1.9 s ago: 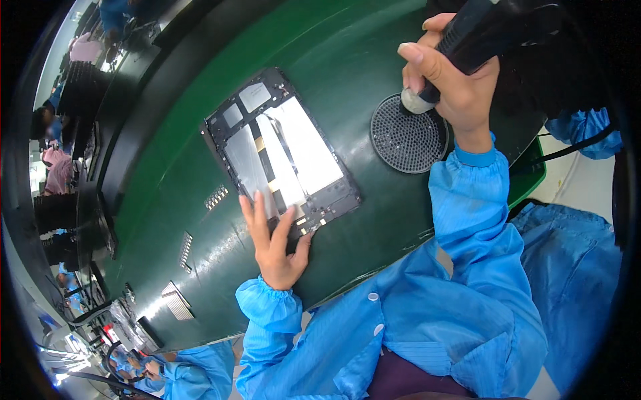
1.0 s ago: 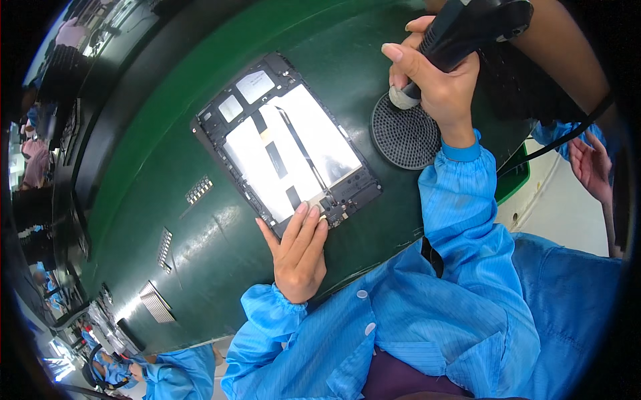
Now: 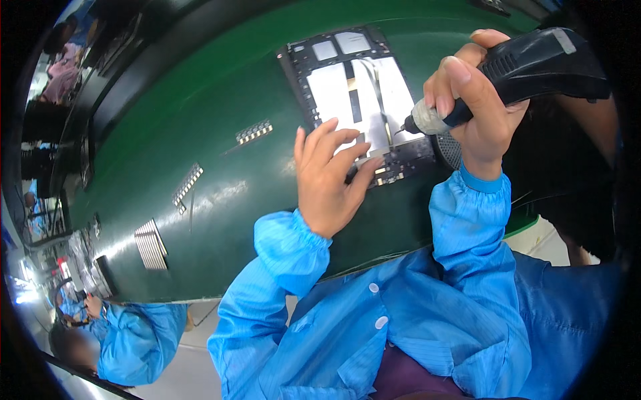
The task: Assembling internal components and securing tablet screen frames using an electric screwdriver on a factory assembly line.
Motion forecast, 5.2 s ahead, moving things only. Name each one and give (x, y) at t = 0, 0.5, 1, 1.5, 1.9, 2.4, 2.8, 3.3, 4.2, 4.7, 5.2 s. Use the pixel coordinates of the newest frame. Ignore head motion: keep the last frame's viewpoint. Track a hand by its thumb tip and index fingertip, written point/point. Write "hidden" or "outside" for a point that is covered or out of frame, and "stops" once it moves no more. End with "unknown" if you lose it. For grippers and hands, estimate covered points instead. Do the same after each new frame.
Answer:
black electric screwdriver: (511, 75) (490, 80) (496, 81) (486, 88) (495, 86) (502, 88) (502, 88) (517, 97) (475, 76) (386, 46) (367, 41)
short strip of metal clips: (253, 132) (253, 132) (253, 132) (253, 132) (260, 134) (271, 144) (273, 141) (278, 179) stops
left hand: (373, 163)/(368, 151) (377, 150)/(374, 146) (376, 149)/(374, 144) (351, 153)/(344, 138) (245, 150)/(235, 137) (256, 151)/(250, 143) (259, 153)/(248, 148) (293, 44)/(282, 45) (333, 131)/(332, 128) (333, 128)/(331, 122) (333, 131)/(326, 131)
right hand: (465, 70)/(473, 23) (425, 86)/(441, 29) (418, 89)/(440, 33) (421, 92)/(445, 43) (421, 94)/(445, 52) (429, 94)/(452, 55) (436, 93)/(458, 53) (445, 95)/(473, 54) (384, 93)/(410, 30) (310, 85)/(320, 48) (297, 87)/(307, 51)

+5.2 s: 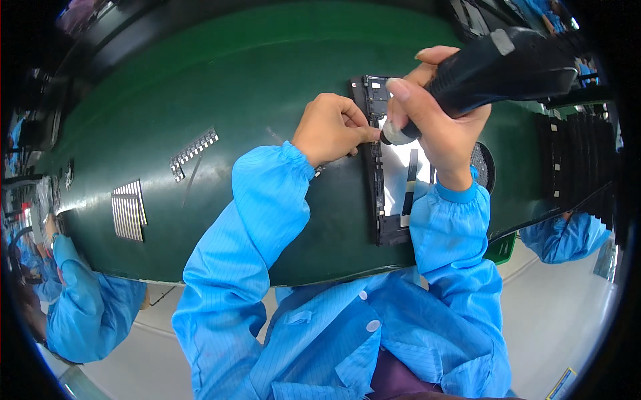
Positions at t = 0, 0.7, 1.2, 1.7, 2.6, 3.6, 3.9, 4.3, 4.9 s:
black electric screwdriver: (471, 78) (456, 85) (534, 113) (535, 129) (553, 130) (446, 61) (443, 66) (452, 79) (548, 141)
black tablet frame with silver panel: (401, 162) (401, 162) (395, 161) (402, 162) (399, 164) (391, 171) (391, 170) (388, 172) (391, 144)
left hand: (370, 135)/(362, 133) (365, 132)/(357, 131) (358, 135)/(347, 102) (360, 122)/(347, 77) (359, 110)/(349, 84) (363, 111)/(356, 90) (363, 113)/(358, 88) (362, 114)/(360, 84) (384, 225)/(397, 203)
right hand: (392, 86)/(409, 58) (371, 100)/(395, 69) (468, 106)/(493, 70) (503, 113)/(515, 106) (522, 109)/(533, 93) (361, 79)/(381, 48) (358, 88)/(379, 54) (361, 93)/(387, 59) (508, 110)/(529, 101)

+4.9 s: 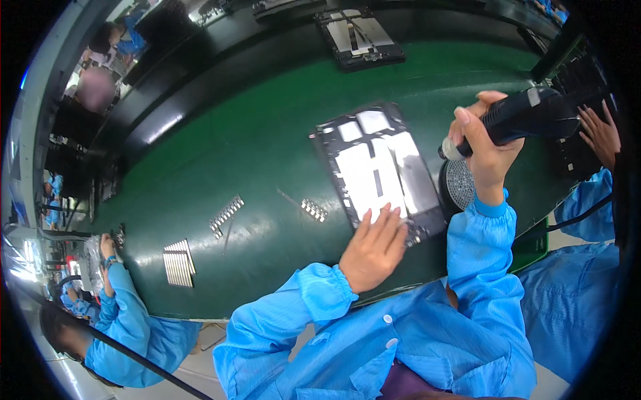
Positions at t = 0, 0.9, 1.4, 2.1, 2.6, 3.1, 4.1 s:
black electric screwdriver: (509, 120) (457, 144) (492, 123) (504, 117) (510, 153) (527, 148) (514, 103)
black tablet frame with silver panel: (381, 178) (247, 75) stops
black tablet frame with silver panel: (359, 38) (350, 33) (390, 87) (389, 142) (402, 175) stops
short strip of metal clips: (314, 209) (314, 209) (314, 209) (314, 209) (314, 209) (333, 194) (340, 176)
left hand: (398, 249)/(403, 227) (330, 77)/(339, 56) (354, 141)/(367, 106) (377, 218)/(358, 161) (402, 255)/(382, 212) (326, 199)/(322, 182) (362, 207)/(358, 205)
right hand: (460, 112)/(478, 92) (423, 156)/(433, 140) (460, 128)/(468, 113) (473, 141)/(473, 118) (493, 205)/(463, 171) (497, 190)/(484, 139) (483, 104)/(491, 93)

